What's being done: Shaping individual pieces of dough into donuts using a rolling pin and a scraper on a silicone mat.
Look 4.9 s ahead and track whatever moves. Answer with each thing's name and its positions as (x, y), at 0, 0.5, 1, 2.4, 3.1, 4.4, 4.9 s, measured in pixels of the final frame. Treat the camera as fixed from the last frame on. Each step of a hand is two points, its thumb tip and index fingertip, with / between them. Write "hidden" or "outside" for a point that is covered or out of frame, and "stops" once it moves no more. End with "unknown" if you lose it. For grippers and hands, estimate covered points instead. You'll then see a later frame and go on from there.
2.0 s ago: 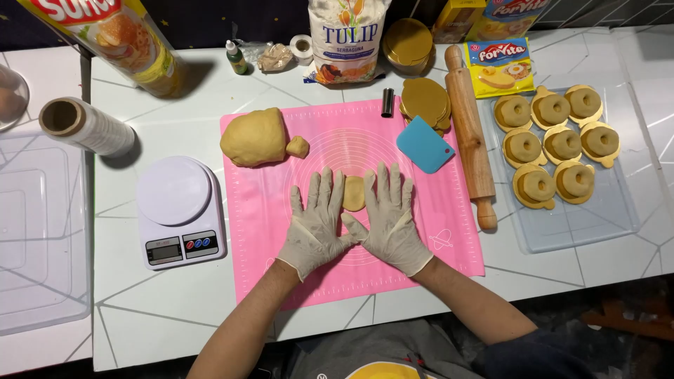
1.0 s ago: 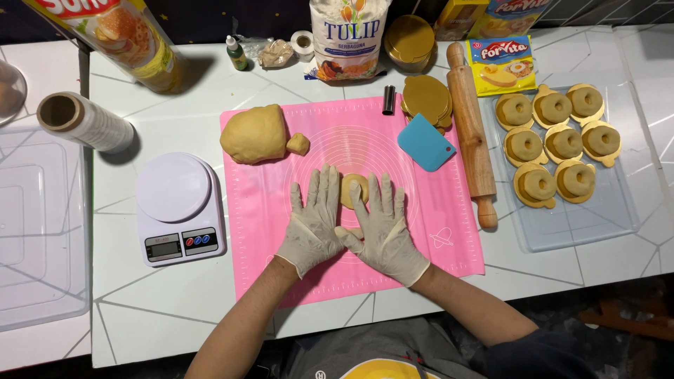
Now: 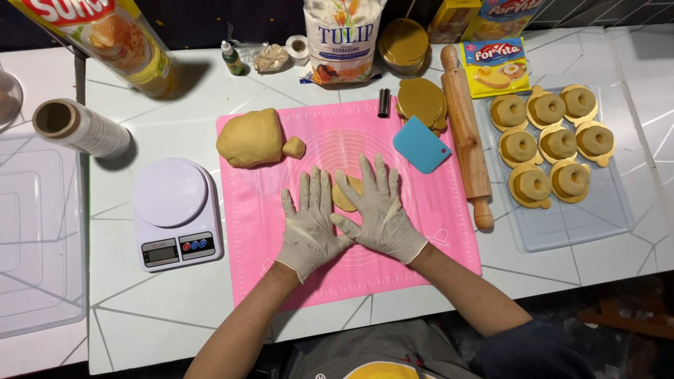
left hand: (352, 232)/(326, 177) (346, 236)/(326, 176) (362, 241)/(329, 176) (355, 222)/(331, 171) (365, 226)/(337, 179) (352, 211)/(344, 176) (353, 215)/(336, 175)
right hand: (329, 221)/(338, 174) (330, 237)/(334, 189) (338, 247)/(336, 201) (350, 225)/(354, 185) (355, 223)/(369, 180) (365, 221)/(371, 187) (359, 220)/(363, 184)

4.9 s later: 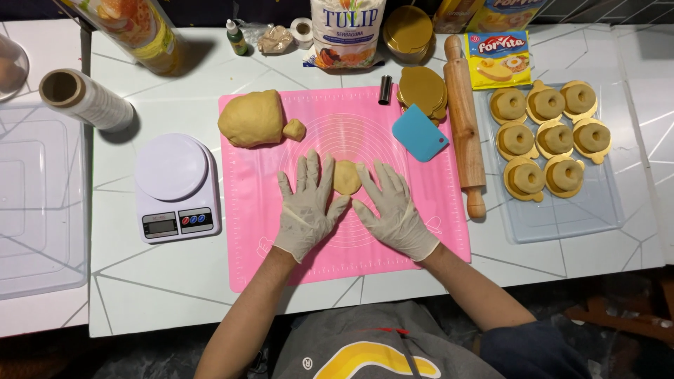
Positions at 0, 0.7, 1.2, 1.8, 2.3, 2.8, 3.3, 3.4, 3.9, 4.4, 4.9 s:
small metal tube cutter: (385, 91) (385, 91) (385, 91) (385, 91) (381, 97) (377, 104) (388, 141) stops
left hand: (348, 199)/(334, 159) (346, 211)/(330, 176) (313, 188)/(325, 163) (347, 185)/(343, 151) (310, 170)/(313, 144) (346, 191)/(348, 159) (372, 210)/(357, 165) (373, 213)/(357, 166) (372, 214)/(361, 169) (350, 200)/(338, 159) (358, 209)/(346, 168)
right hand: (354, 204)/(360, 169) (348, 196)/(350, 158) (340, 216)/(335, 178) (380, 154)/(383, 131) (368, 77)/(398, 78) (369, 108)/(377, 103) (378, 145)/(377, 131) stops

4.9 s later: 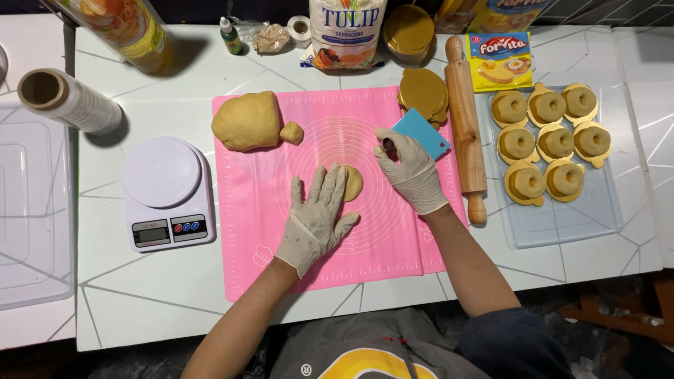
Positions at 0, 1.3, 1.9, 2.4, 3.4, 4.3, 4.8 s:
small metal tube cutter: (390, 147) (346, 181) (343, 180) stops
left hand: (358, 216)/(345, 174) (308, 190)/(308, 156) (309, 187)/(307, 154) (311, 189)/(307, 156) stops
right hand: (375, 151)/(378, 134) (348, 186)/(340, 162) (346, 187)/(337, 165) (342, 189)/(335, 170) (341, 187)/(343, 171) (341, 187)/(346, 171) (336, 183)/(340, 168)

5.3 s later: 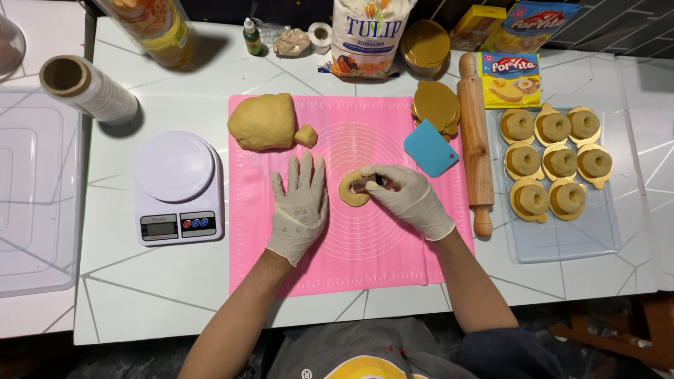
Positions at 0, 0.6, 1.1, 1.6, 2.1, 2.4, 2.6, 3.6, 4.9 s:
small metal tube cutter: (363, 184) (369, 180) (403, 157) (354, 183) (353, 185) (357, 195) (355, 199) (364, 128) (363, 105)
tiny dough plug: hidden hidden (393, 157) (378, 164) (362, 173) (353, 177) (350, 180) hidden hidden
left hand: (324, 193)/(322, 160) (343, 196)/(353, 169) (349, 197)/(357, 170) (346, 189)/(337, 165) (349, 187)/(345, 173) (349, 190)/(347, 179) (356, 200)/(350, 185) (325, 173)/(328, 163) (324, 164)/(316, 149)
right hand: (358, 189)/(356, 172) (378, 165)/(367, 161) (419, 155)/(405, 140) (361, 189)/(354, 175) (352, 201)/(358, 181) (351, 208)/(346, 193) (346, 214)/(341, 199) (349, 129)/(355, 129) (421, 146)/(426, 133)

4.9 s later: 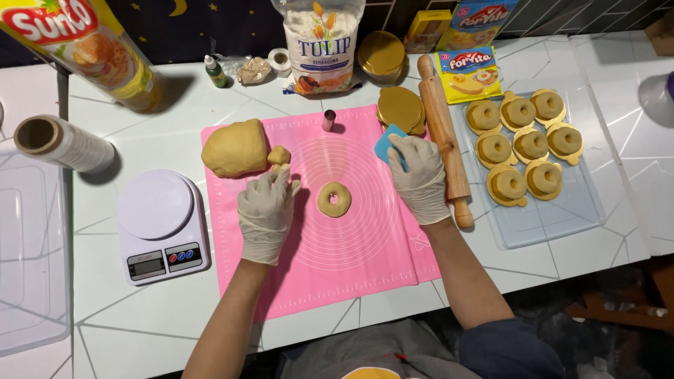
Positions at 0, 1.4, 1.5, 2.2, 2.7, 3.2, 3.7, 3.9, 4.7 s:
flat round dough piece (donut): (334, 199) (334, 199) (334, 199) (331, 200) (331, 202) (322, 206) (313, 192) (314, 191) (309, 195)
round gold cake board: (400, 108) (393, 107) (356, 150) (285, 186) (290, 187) (315, 189) (311, 195) (311, 194) (304, 195)
left hand: (298, 181)/(287, 168) (306, 198)/(310, 178) (316, 200)/(310, 173) (273, 178)/(280, 176) (265, 172)/(288, 172) (302, 187)/(316, 179) (292, 185)/(309, 173) (291, 183)/(308, 176) (307, 186)/(302, 177)
right hand: (388, 151)/(390, 138) (405, 88)/(406, 80) (366, 129)/(370, 115) (330, 201)/(328, 187) (335, 204)/(328, 186) (327, 208)/(319, 190) (329, 192)/(323, 179) (315, 207)/(309, 187) (322, 204)/(311, 175)

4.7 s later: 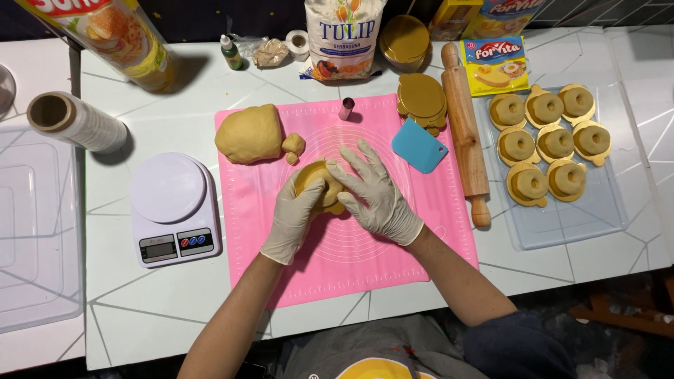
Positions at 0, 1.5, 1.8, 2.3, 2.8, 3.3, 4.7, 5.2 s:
flat round dough piece (donut): (325, 186) (331, 195) (331, 194) (315, 181) (313, 178) (315, 189) (322, 187) (314, 178)
left hand: (323, 177)/(318, 167) (328, 189)/(324, 176) (328, 189)/(325, 175) (308, 175)/(305, 165) (288, 162)/(303, 154) (306, 172)/(304, 168) (294, 163)/(318, 162) (290, 167)/(299, 151)
right hand: (339, 196)/(329, 166) (348, 191)/(326, 172) (351, 190)/(328, 172) (357, 187)/(338, 163) (332, 201)/(325, 166) (338, 202)/(331, 165) (324, 216)/(319, 175) (316, 220)/(311, 176)

